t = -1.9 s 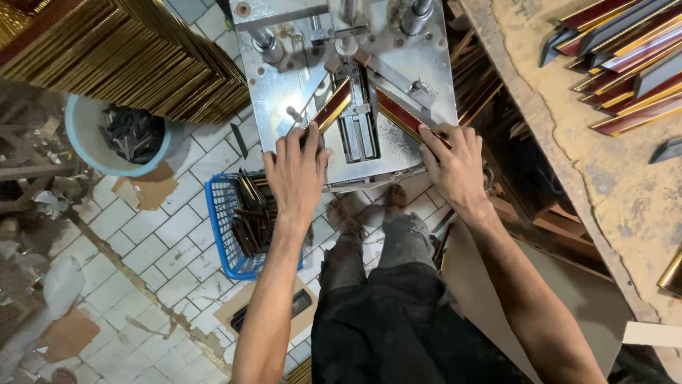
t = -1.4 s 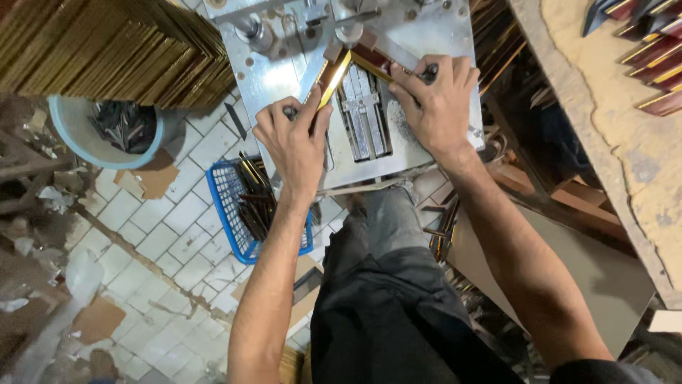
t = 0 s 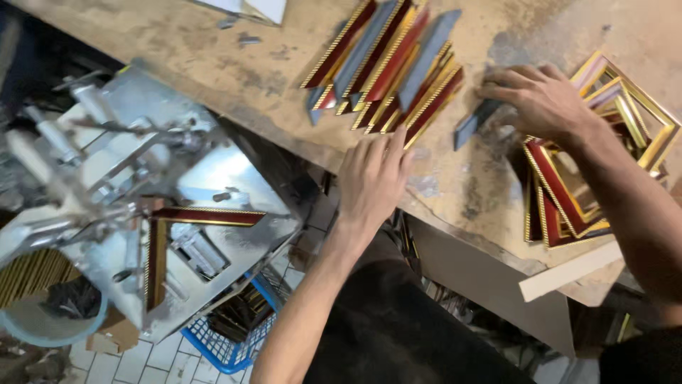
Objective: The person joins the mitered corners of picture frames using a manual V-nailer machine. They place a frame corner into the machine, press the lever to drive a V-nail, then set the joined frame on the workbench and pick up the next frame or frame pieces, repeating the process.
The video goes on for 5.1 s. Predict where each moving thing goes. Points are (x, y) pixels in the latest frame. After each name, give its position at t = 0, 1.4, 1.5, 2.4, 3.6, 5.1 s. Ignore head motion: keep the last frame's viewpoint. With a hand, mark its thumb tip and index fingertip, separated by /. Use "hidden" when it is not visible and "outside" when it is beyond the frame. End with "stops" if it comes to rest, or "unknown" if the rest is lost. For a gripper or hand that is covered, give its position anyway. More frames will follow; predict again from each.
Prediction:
red and gold moulding strip: (432, 107) (151, 249) (142, 240) (140, 234) hidden hidden
red and gold moulding strip with grey back: (475, 122) (223, 203) (229, 206) (204, 192) hidden hidden
red and gold picture frame: hidden hidden hidden hidden (217, 242) (222, 256)
left hand: (398, 163)/(392, 142) (181, 260)/(169, 251) (182, 252)/(167, 243) (182, 235)/(164, 225) (183, 236)/(167, 230) (196, 240)/(168, 231)
right hand: (501, 115)/(479, 90) (257, 221)/(248, 211) (257, 214)/(248, 204) (233, 199)/(230, 186) (224, 207)/(213, 194) (254, 227)/(224, 196)

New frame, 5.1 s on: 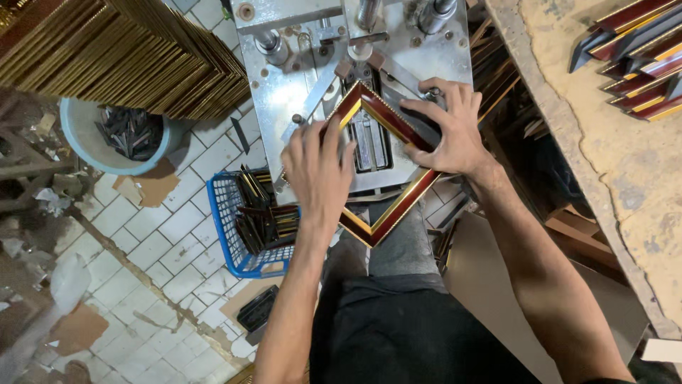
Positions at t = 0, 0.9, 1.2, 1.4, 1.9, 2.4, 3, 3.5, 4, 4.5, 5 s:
red and gold picture frame: (368, 163) (371, 145) (349, 173) (402, 202) outside outside outside outside outside outside hidden
left hand: (355, 134)/(333, 111) (327, 123)/(314, 106) (318, 196)/(300, 202) (365, 214)/(360, 209) (545, 221)/(542, 190) outside outside outside/(661, 199) outside (667, 191)/(676, 172) outside
right hand: (409, 152)/(408, 104) (398, 117)/(400, 93) (370, 208)/(368, 182) (406, 273)/(407, 248) outside (673, 282)/outside (666, 298)/outside outside outside outside outside

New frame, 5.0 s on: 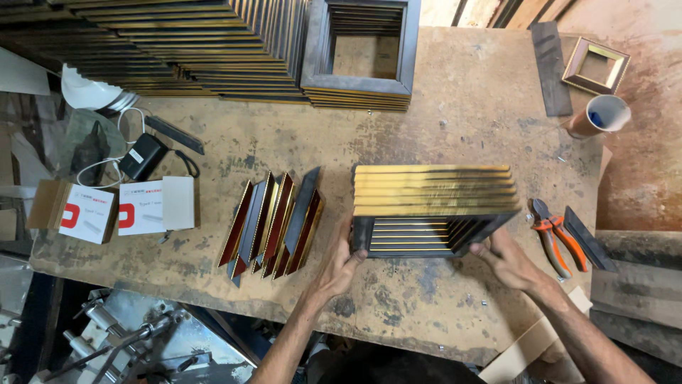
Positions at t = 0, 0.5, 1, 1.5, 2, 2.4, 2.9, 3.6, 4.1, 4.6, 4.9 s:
stack of red and gold picture frames: (432, 208) (386, 32) (372, 34) (351, 38) (351, 59) stops
red and gold moulding strip with grey back: hidden hidden hidden hidden hidden (276, 216) (289, 206) (270, 339) outside outside (240, 374)
red and gold moulding strip with grey back: hidden hidden hidden hidden hidden hidden hidden outside (284, 328) outside (199, 357)
left hand: (367, 243)/(357, 207) (331, 42)/(336, 72) (321, 84)/(302, 68) (323, 205)/(301, 191) (243, 213)/(219, 206) (292, 231)/(278, 222) (286, 230)/(276, 223) (282, 359)/(275, 352) outside outside (242, 383)/(242, 380)
right hand: (474, 244)/(468, 226) (452, 35)/(423, 42) (435, 27)/(408, 40) (415, 17)/(391, 31) (484, 58)/(473, 47) (460, 187)/(453, 179) (421, 200)/(416, 195) (290, 379)/outside (287, 346)/(290, 324) outside/(263, 370) (212, 373)/(202, 354)

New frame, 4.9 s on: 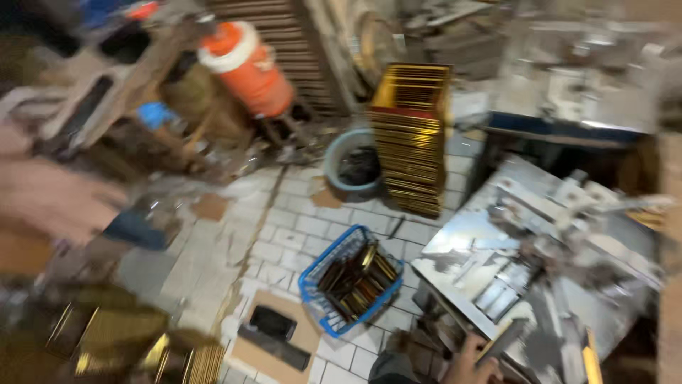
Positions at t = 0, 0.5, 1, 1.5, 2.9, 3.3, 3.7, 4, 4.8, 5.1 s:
red and gold moulding strip with grey back: (499, 343) (461, 326) (496, 284) (505, 272) (492, 263) stops
red and gold moulding strip with grey back: (589, 357) (561, 347) (546, 325) (549, 302) (549, 309) stops
red and gold moulding strip: hidden hidden hidden hidden outside outside outside (432, 291) (501, 274) (509, 266)
red and gold moulding strip: hidden hidden hidden hidden outside outside outside (583, 347) (555, 337) (553, 299)
left hand: (496, 352)/(491, 343) (452, 346)/(452, 334) (470, 294)/(479, 279) (491, 285)/(498, 269) outside outside outside (433, 319)/(421, 302) (471, 284)/(483, 275) (494, 279)/(500, 266)
right hand: (546, 350)/(564, 337) (562, 361)/(569, 342) (539, 364)/(556, 345) (539, 320)/(553, 309) outside outside outside outside/(601, 359) (557, 379)/(566, 366) (543, 324)/(554, 311)

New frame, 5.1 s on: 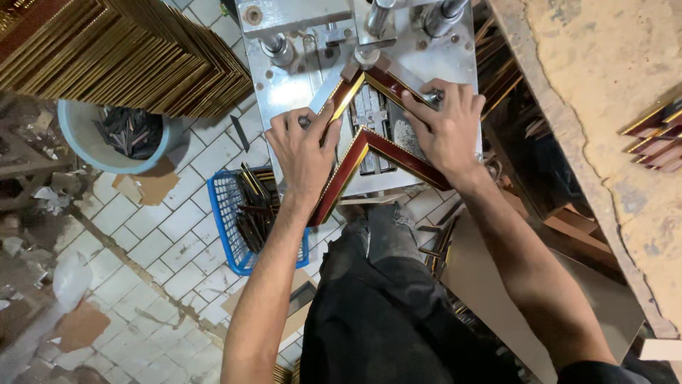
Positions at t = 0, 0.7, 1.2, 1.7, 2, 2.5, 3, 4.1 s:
red and gold moulding strip with grey back: (405, 159) (405, 159) (409, 190) hidden hidden hidden hidden hidden
red and gold moulding strip: (339, 100) (341, 100) (350, 130) hidden hidden hidden hidden hidden
red and gold picture frame: hidden hidden hidden (374, 145) (376, 147) (369, 143) (247, 211) (374, 143)
left hand: (339, 123)/(332, 105) (345, 121)/(335, 105) (380, 175)/(386, 158) (342, 123)/(333, 106) (345, 125)/(336, 108) (384, 219)/(385, 210) (163, 205)/(170, 196) (344, 123)/(332, 106)
right hand: (409, 119)/(407, 98) (403, 118)/(403, 100) (409, 140)/(384, 117) (403, 116)/(405, 95) (402, 120)/(403, 98) (436, 116)/(452, 76) (436, 118)/(445, 82) (410, 121)/(412, 101)

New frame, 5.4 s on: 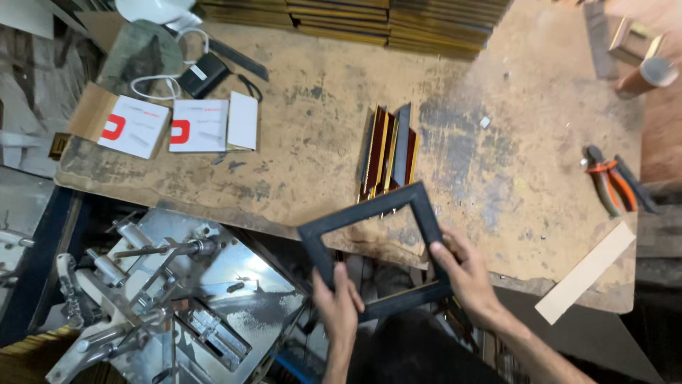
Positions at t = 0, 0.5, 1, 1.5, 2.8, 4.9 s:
red and gold picture frame: (375, 254) (481, 214) stops
left hand: (340, 265)/(339, 260) outside outside/(209, 361) outside/(206, 359) (270, 366)/(254, 367) (267, 362)/(252, 359)
right hand: (434, 247)/(424, 230) (543, 193)/(539, 185) (448, 305)/(444, 299) (519, 349)/(510, 339) (291, 264)/(268, 282) unknown

